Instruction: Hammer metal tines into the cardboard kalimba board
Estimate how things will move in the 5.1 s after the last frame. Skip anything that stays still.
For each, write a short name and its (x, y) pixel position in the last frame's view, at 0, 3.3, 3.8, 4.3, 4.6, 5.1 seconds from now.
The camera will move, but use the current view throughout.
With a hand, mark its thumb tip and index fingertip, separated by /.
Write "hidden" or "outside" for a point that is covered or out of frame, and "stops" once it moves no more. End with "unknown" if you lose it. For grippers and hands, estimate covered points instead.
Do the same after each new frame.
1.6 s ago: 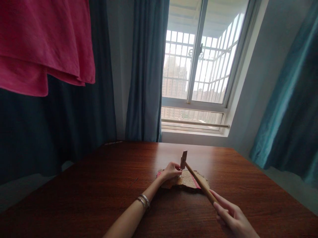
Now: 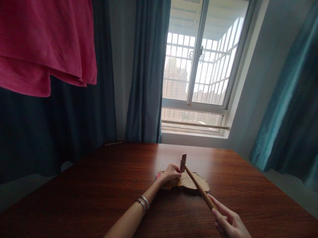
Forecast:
wooden-handled hammer: (198, 185) hidden (237, 205) stops
small metal tine: hidden hidden hidden (160, 182) (181, 202) (190, 183)
left hand: (180, 176)/(181, 175) (134, 185)/(131, 185) (129, 187)/(132, 188) (159, 184)/(159, 185) (180, 207)/(179, 208) (179, 187)/(180, 187)

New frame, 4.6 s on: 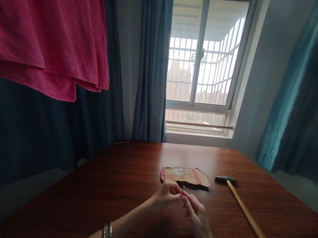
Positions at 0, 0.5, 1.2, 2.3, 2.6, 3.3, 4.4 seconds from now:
small metal tine: (182, 191) (191, 176) (185, 168) stops
left hand: (182, 195)/(181, 196) (181, 178)/(182, 179) (183, 159)/(183, 161) (185, 166)/(185, 165) (186, 167)/(185, 165) (185, 166)/(185, 164) (188, 169)/(187, 168)
right hand: (186, 200)/(182, 192) (192, 177)/(189, 177) (187, 167)/(185, 168) stops

